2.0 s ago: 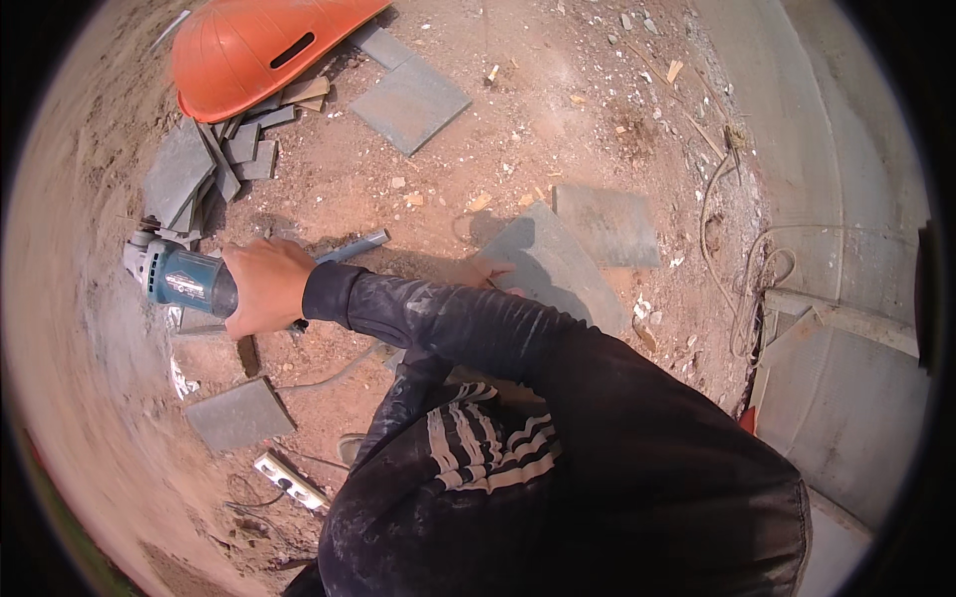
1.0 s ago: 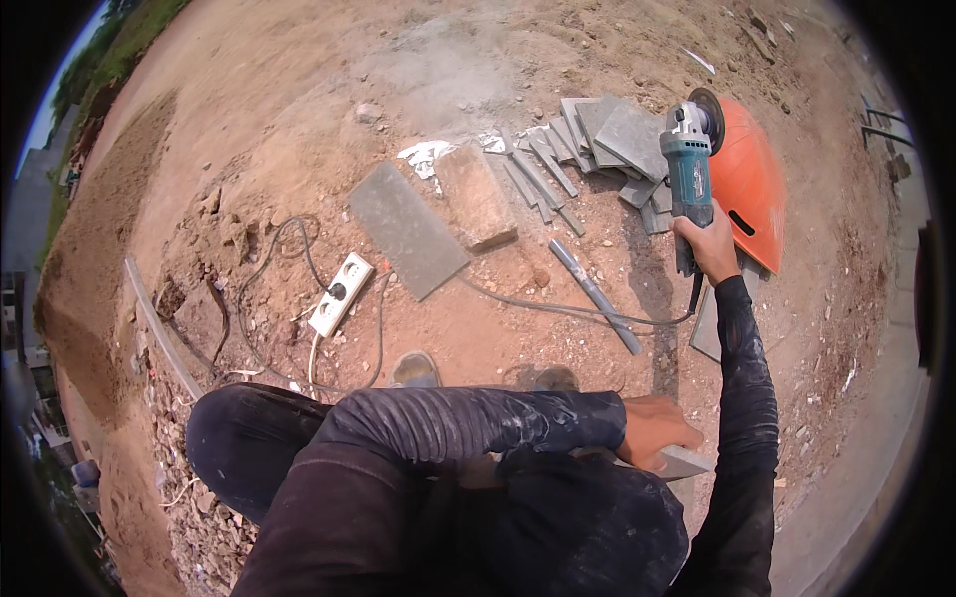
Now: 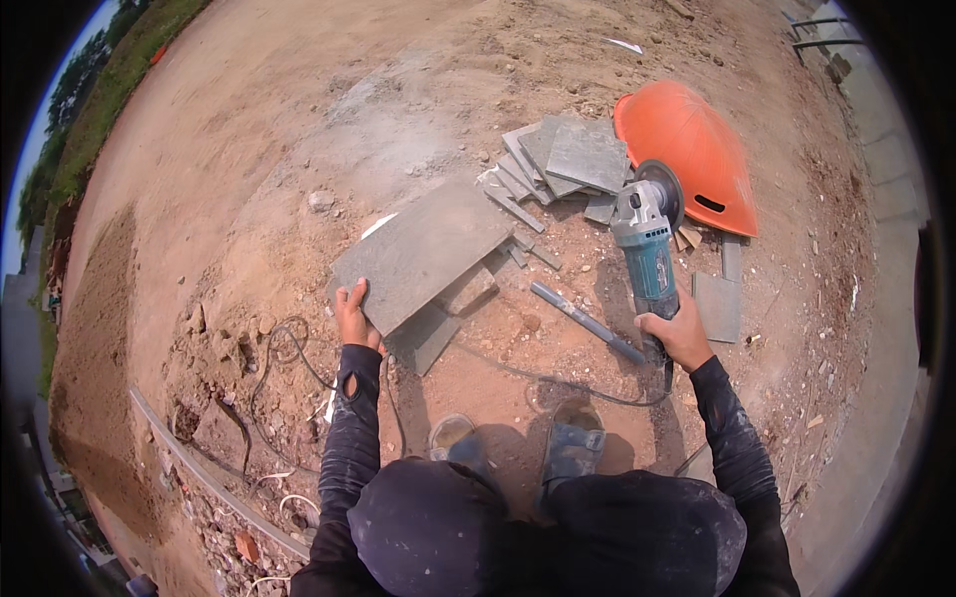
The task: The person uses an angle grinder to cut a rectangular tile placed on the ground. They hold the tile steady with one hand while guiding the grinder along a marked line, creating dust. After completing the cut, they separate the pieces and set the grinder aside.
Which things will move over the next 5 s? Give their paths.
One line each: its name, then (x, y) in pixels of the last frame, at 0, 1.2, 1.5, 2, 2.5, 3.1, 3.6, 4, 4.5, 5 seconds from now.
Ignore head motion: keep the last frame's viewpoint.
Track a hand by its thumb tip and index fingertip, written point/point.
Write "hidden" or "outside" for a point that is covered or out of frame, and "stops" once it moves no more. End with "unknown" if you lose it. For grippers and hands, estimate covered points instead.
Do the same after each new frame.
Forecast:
teal angle grinder: (647, 261) (528, 233) (456, 218) (441, 209) (438, 208) (438, 208) (439, 208) (442, 211) (448, 213) (450, 220)
left hand: (362, 281)/(357, 276) (363, 268)/(347, 262) (415, 283)/(402, 246) (449, 286)/(418, 237) (447, 286)/(417, 237) unknown
right hand: (642, 321)/(648, 286) (536, 290)/(549, 250) (476, 266)/(495, 238) (456, 252)/(477, 226) (453, 250)/(474, 227) (454, 249)/(476, 229) (454, 249)/(475, 230) (456, 256)/(478, 229) (463, 258)/(486, 233) (465, 265)/(488, 242)

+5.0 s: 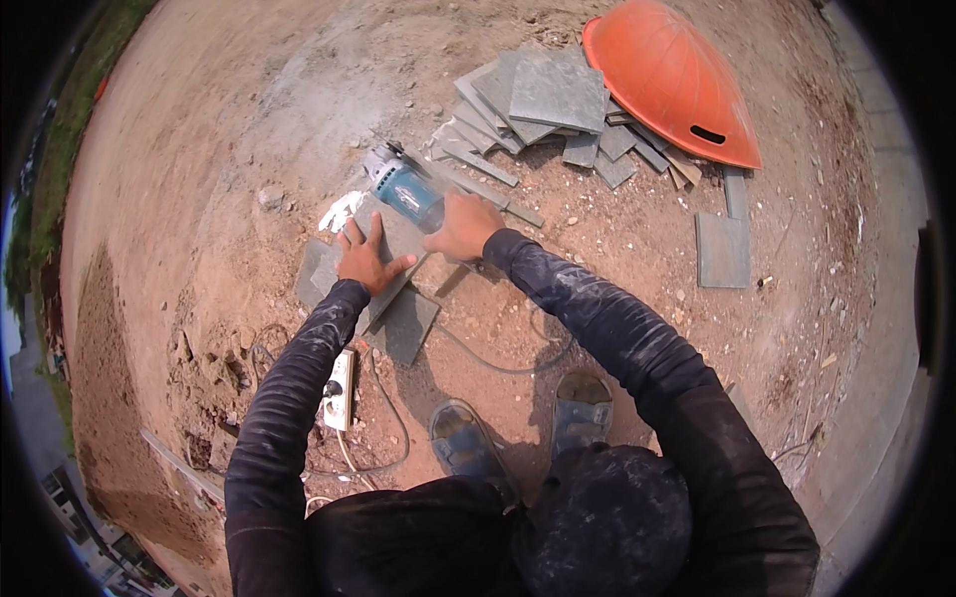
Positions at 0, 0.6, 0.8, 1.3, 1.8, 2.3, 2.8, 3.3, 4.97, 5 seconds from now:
teal angle grinder: (406, 193) (402, 188) (404, 189) (411, 194) (417, 201) (422, 206) (430, 213) (444, 223) (457, 234) (457, 234)
right hand: (432, 240)/(455, 208) (425, 239)/(447, 205) (426, 241)/(449, 206) (430, 250)/(457, 208) (439, 252)/(462, 218) (446, 259)/(473, 223) (452, 267)/(479, 233) (465, 277)/(493, 241) (483, 291)/(508, 252) (483, 290)/(507, 252)

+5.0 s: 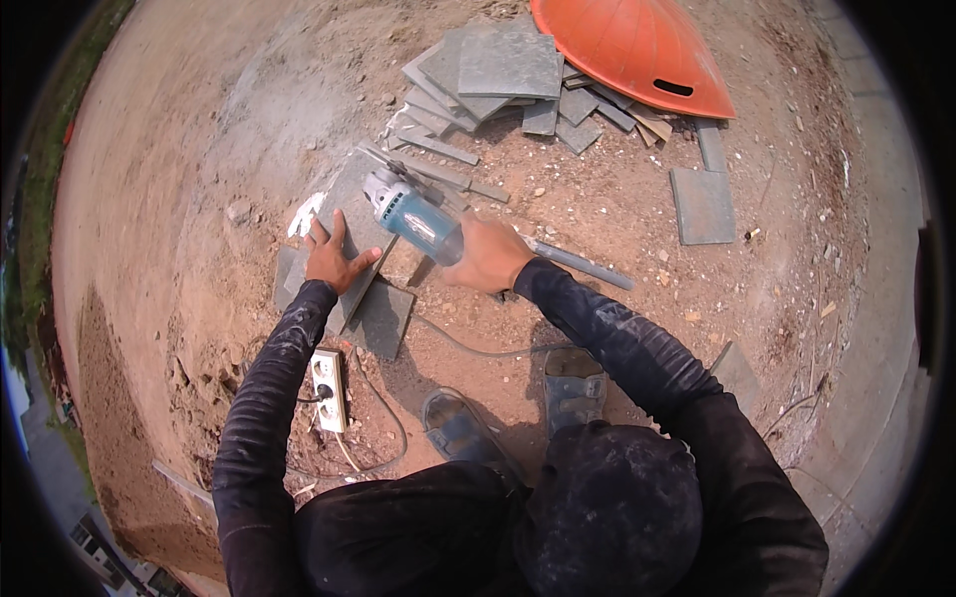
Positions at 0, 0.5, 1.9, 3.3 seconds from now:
teal angle grinder: (418, 222) (405, 210) (364, 184) (358, 181)
right hand: (451, 276)/(473, 233) (438, 262)/(458, 223) (391, 233)/(412, 198) (388, 233)/(407, 198)

